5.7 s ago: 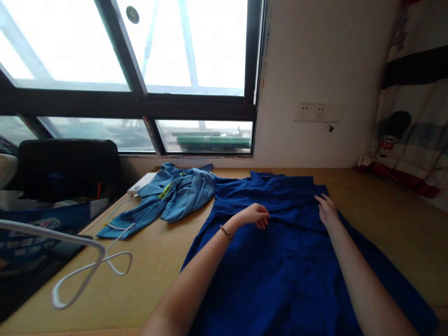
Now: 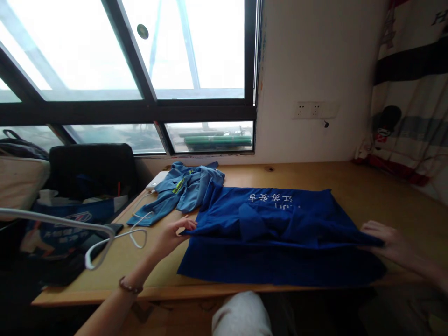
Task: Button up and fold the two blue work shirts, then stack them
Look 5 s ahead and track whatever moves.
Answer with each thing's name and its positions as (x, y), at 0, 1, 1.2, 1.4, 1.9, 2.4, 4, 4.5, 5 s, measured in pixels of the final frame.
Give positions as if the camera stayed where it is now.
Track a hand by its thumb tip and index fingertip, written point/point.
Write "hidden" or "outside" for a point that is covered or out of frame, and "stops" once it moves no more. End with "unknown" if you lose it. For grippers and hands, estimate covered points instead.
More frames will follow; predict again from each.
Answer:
dark blue long-sleeved work shirt: (279, 231) (275, 244) (275, 242) (278, 237) (298, 229) (294, 229) (344, 210) stops
light blue short-sleeved work shirt: (184, 189) (184, 189) (184, 189) (184, 189) (184, 189) (184, 189) (184, 189) (192, 191) (238, 213)
left hand: (192, 235)/(193, 235) (195, 276)/(207, 257) (206, 270)/(220, 257) (211, 251)/(224, 243) (231, 202)/(233, 194) (249, 215)/(244, 199) (254, 221)/(256, 209) (223, 203)/(225, 200) (242, 211)/(244, 210)
right hand: (358, 246)/(358, 242) (370, 318)/(348, 275) (343, 306)/(322, 264) (339, 296)/(322, 259) (280, 275)/(291, 256) (290, 273)/(286, 243) (299, 204)/(295, 198) (274, 210)/(272, 208) unknown

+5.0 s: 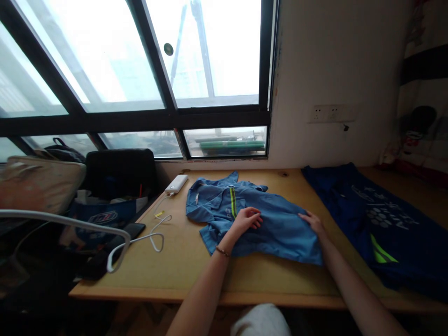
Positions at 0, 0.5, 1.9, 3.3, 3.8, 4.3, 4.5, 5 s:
light blue short-sleeved work shirt: (255, 218) (273, 221) (262, 234) (252, 253) (250, 255) (260, 257) (261, 256) (255, 252)
left hand: (260, 216)/(262, 215) (242, 216)/(241, 207) (240, 209)/(240, 201) (270, 312)/(271, 282) outside outside/(255, 311) (249, 254)/(252, 241) (245, 210)/(246, 203)

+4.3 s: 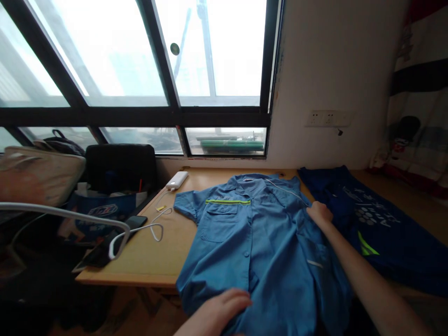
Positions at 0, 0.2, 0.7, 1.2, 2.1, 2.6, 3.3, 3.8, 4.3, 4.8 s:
light blue short-sleeved work shirt: (258, 245) (258, 246) (253, 243) (251, 241) (251, 236) (251, 236) (250, 236) stops
left hand: (245, 312)/(254, 286) (248, 242)/(250, 231) (244, 206)/(244, 199) (241, 201)/(243, 195) (246, 194)/(244, 194) (246, 194)/(245, 194) (247, 194)/(246, 194) (247, 191)/(244, 193) (244, 193)/(239, 190) (244, 192)/(238, 189)
right hand: (310, 208)/(313, 208) (300, 205)/(298, 202) (294, 286)/(294, 253) (272, 260)/(265, 251) (248, 207)/(247, 207) unknown

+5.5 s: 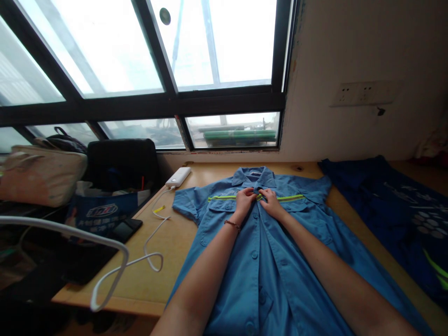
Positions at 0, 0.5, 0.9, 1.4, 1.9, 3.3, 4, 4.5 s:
left hand: (258, 196)/(255, 189) (259, 189)/(258, 184) (260, 193)/(260, 183) (262, 213)/(260, 210) (261, 207)/(258, 205) (263, 206)/(256, 208) (261, 210)/(254, 202) (263, 209)/(257, 201)
right hand: (262, 200)/(257, 192) (268, 218)/(264, 213) (270, 211)/(267, 210) (269, 206)/(269, 209) (266, 204)/(262, 203) (265, 211)/(259, 209) (267, 211)/(261, 203) (269, 212)/(263, 206)

